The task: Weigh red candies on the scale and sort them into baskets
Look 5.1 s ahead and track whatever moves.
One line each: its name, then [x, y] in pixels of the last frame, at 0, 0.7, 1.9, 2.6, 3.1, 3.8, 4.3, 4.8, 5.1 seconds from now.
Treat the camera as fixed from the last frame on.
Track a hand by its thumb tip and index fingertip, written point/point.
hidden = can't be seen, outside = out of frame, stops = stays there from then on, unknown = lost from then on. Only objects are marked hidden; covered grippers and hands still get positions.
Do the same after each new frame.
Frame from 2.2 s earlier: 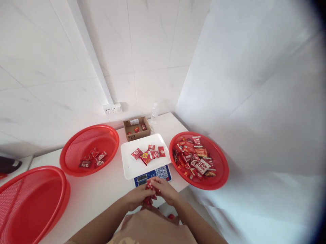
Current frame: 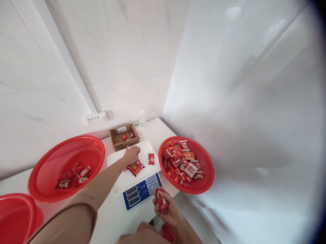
red plastic basket: [67, 167] [67, 167] [67, 167] [63, 180] [46, 205] outside stops
red plastic basket: [14, 220] [14, 220] [14, 220] [14, 220] [14, 220] outside [69, 172] stops
handful of small red candies: [162, 201] [161, 202] [167, 204] [184, 185] stops
bunch of small red candy packets: [151, 159] [145, 158] [137, 156] stops
left hand: [137, 155]/[140, 154] [143, 159]/[141, 152] [130, 177]/[126, 166] [55, 199]/[50, 202] unknown
right hand: [160, 192]/[159, 188] [158, 193]/[158, 191] [165, 194]/[164, 190] [180, 177]/[182, 173] stops

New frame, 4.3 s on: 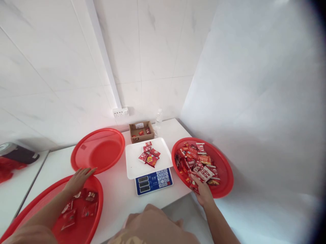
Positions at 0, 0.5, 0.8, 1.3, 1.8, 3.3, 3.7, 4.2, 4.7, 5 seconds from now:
bunch of red and yellow candy packets: [150, 159] [150, 159] [150, 159] [152, 157] [114, 147] [98, 154] stops
bunch of small red candy packets: [151, 149] [151, 149] [151, 149] [151, 149] [151, 149] [140, 152] [138, 153] [144, 155] [145, 154] [115, 147]
left hand: [79, 183]/[94, 169] [74, 178]/[87, 164] [111, 160]/[114, 152] [154, 161]/[152, 152] [118, 149]/[116, 144] [140, 154]/[141, 151] [135, 155]/[137, 151] [137, 156]/[142, 153] [142, 156]/[145, 153] [120, 149]/[116, 142]

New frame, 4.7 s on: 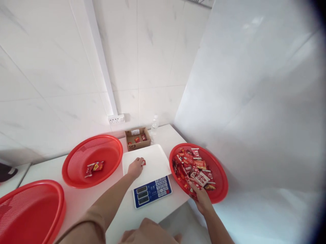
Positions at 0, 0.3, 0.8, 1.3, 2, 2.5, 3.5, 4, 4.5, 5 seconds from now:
handful of small red candies: [193, 191] [193, 191] [166, 175] [159, 167] [147, 163] [144, 161] stops
bunch of small red candy packets: [143, 163] [111, 157] [102, 166] stops
orange-red wrapped candy: hidden hidden hidden hidden hidden [163, 169] [150, 167] stops
left hand: [140, 165]/[143, 162] [117, 159]/[112, 151] [109, 172]/[107, 167] [140, 175]/[139, 165] [143, 171]/[147, 163] [150, 172]/[151, 162] [135, 183]/[134, 174] [141, 185]/[140, 176] stops
right hand: [189, 181]/[189, 178] [189, 181]/[189, 178] [162, 167]/[163, 167] [157, 166]/[159, 160] [157, 164]/[158, 159] [161, 168]/[161, 163] unknown

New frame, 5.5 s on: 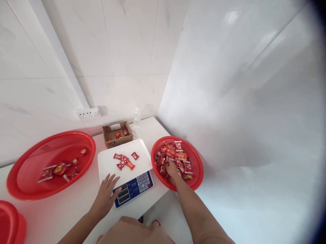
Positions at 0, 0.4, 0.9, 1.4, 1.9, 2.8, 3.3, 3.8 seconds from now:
handful of dark red candies: hidden [178, 164] [156, 164] [116, 195] [107, 190] [109, 196] [110, 196] [121, 195]
red candy with yellow lettering: hidden hidden hidden [126, 190] [123, 172] [124, 173] [133, 162] [136, 160]
orange-red wrapped candy: [130, 165] [130, 165] [130, 165] [130, 165] [130, 165] hidden hidden [130, 190]
left hand: [118, 187]/[119, 178] [122, 187]/[123, 178] [128, 187]/[128, 178] [120, 186]/[121, 184] [110, 183]/[111, 179] [112, 188]/[113, 186] [113, 189]/[114, 186] [124, 191]/[126, 189]
right hand: [167, 166]/[165, 162] [177, 163]/[174, 162] [159, 161]/[156, 159] [135, 172]/[133, 170] [130, 169]/[127, 164] [137, 163]/[134, 161] [136, 168]/[129, 163] [130, 193]/[128, 181]

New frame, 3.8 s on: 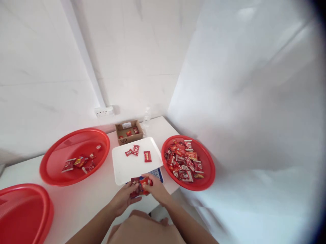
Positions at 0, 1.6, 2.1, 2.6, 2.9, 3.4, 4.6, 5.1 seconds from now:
handful of dark red candies: [137, 187] [124, 186] [125, 183] [122, 185] [124, 184] [139, 184] [113, 194] [115, 190]
large flat red packet: hidden hidden hidden hidden [180, 155] [173, 161] [134, 166] [135, 165]
orange-red wrapped candy: [145, 183] hidden hidden hidden hidden hidden [121, 187] [123, 184]
left hand: [140, 183]/[141, 182] [125, 178]/[129, 176] [128, 176]/[132, 174] [124, 177]/[128, 175] [128, 176]/[131, 174] [143, 174]/[148, 176] [118, 187]/[119, 186] [121, 183]/[121, 184]

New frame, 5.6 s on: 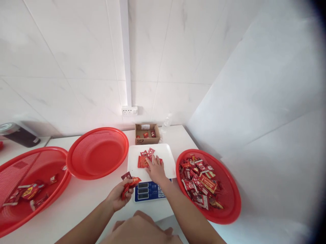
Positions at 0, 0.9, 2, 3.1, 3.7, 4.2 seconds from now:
handful of dark red candies: [127, 184] [128, 185] [153, 192] [169, 197] [173, 197] [206, 187]
orange-red wrapped candy: [135, 181] [136, 182] hidden [167, 191] [142, 176] [145, 180]
left hand: [133, 179]/[133, 180] [134, 180]/[134, 180] [160, 204]/[161, 192] [173, 193]/[174, 195] [143, 169]/[143, 170] [148, 179]/[146, 175]
right hand: [146, 168]/[146, 158] [157, 164]/[155, 156] [152, 191]/[151, 182] [175, 182]/[166, 183] [180, 183]/[171, 182] [224, 186]/[218, 181]

